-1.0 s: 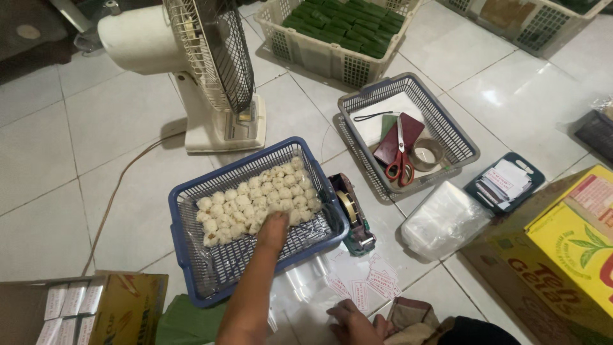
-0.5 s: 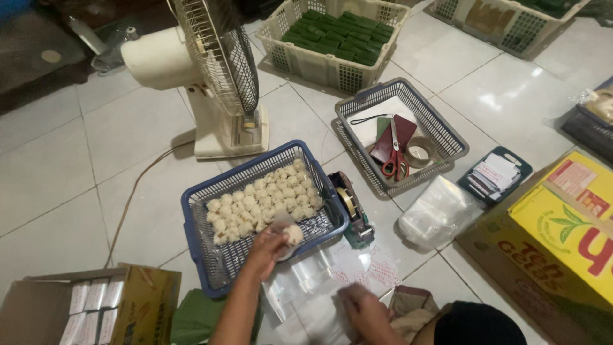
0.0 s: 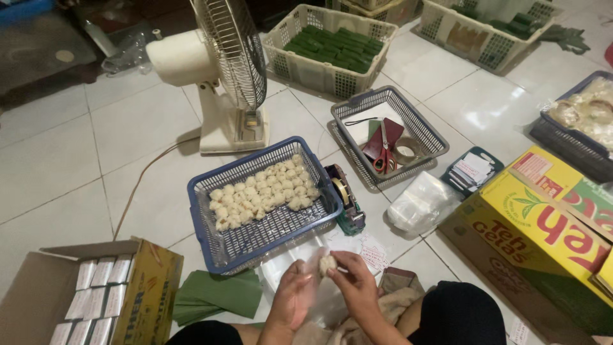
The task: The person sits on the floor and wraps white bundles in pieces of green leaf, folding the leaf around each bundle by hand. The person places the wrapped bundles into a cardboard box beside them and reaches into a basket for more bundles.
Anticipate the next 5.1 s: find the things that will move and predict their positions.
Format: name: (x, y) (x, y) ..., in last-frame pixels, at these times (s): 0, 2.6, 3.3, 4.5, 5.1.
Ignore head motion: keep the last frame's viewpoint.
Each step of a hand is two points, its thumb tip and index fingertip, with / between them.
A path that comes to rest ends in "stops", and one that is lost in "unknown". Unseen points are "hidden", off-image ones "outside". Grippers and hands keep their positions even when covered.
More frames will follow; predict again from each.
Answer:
white rice bundle: (327, 264) hidden (316, 283) (294, 295) hidden
green leaf piece: hidden hidden (232, 292) (268, 306) (317, 289)
left hand: (306, 276)/(309, 265) (316, 250)/(311, 245) (217, 275)/(195, 267) (273, 278)/(288, 280) (305, 280)/(304, 273)

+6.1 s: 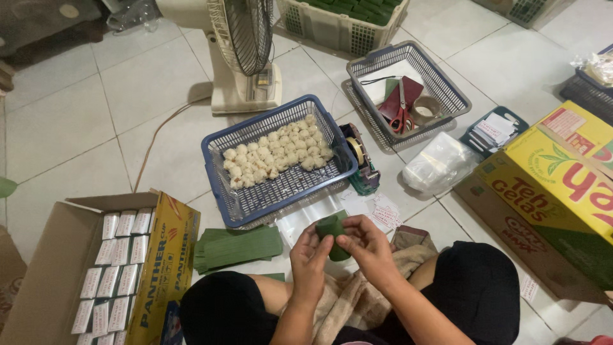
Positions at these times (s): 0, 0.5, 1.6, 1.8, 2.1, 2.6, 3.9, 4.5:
green leaf piece: (334, 235) (337, 245) (353, 239) (353, 239) (352, 240) (355, 238) (346, 254) (347, 255)
left hand: (328, 238)/(325, 221) (336, 245)/(324, 231) (333, 214)/(317, 195) (335, 233)/(322, 212) (333, 238)/(324, 224) (340, 253)/(338, 241) (328, 245)/(316, 234) (332, 241)/(331, 236)
right hand: (338, 238)/(340, 224) (345, 246)/(347, 237) (353, 237)/(357, 228) (351, 236)/(355, 226) (352, 238)/(356, 226) (354, 234)/(357, 221) (348, 257)/(345, 245) (347, 257)/(343, 245)

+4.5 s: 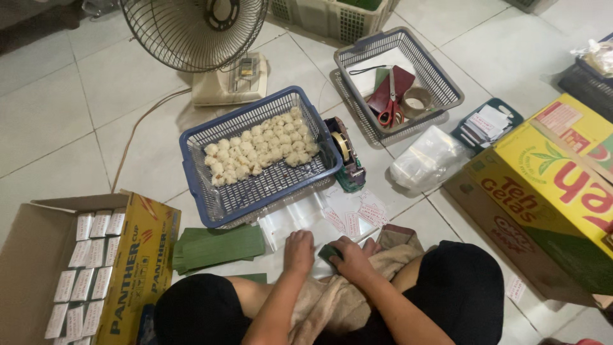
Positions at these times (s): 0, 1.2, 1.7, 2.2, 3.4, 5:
green leaf piece: (329, 254) (294, 245) (288, 263) (302, 255) (297, 259) hidden
clear plastic wrapper sheet: (321, 260) (294, 247) (288, 262) (302, 254) (297, 258) hidden
left hand: (315, 240)/(314, 235) (296, 246)/(288, 224) (295, 255)/(290, 243) (307, 249)/(304, 240) (301, 253)/(297, 242) unknown
right hand: (330, 256)/(326, 244) (310, 242)/(306, 237) (341, 226)/(341, 225) (350, 224)/(356, 216) (354, 216)/(357, 211) (393, 151)/(394, 103)

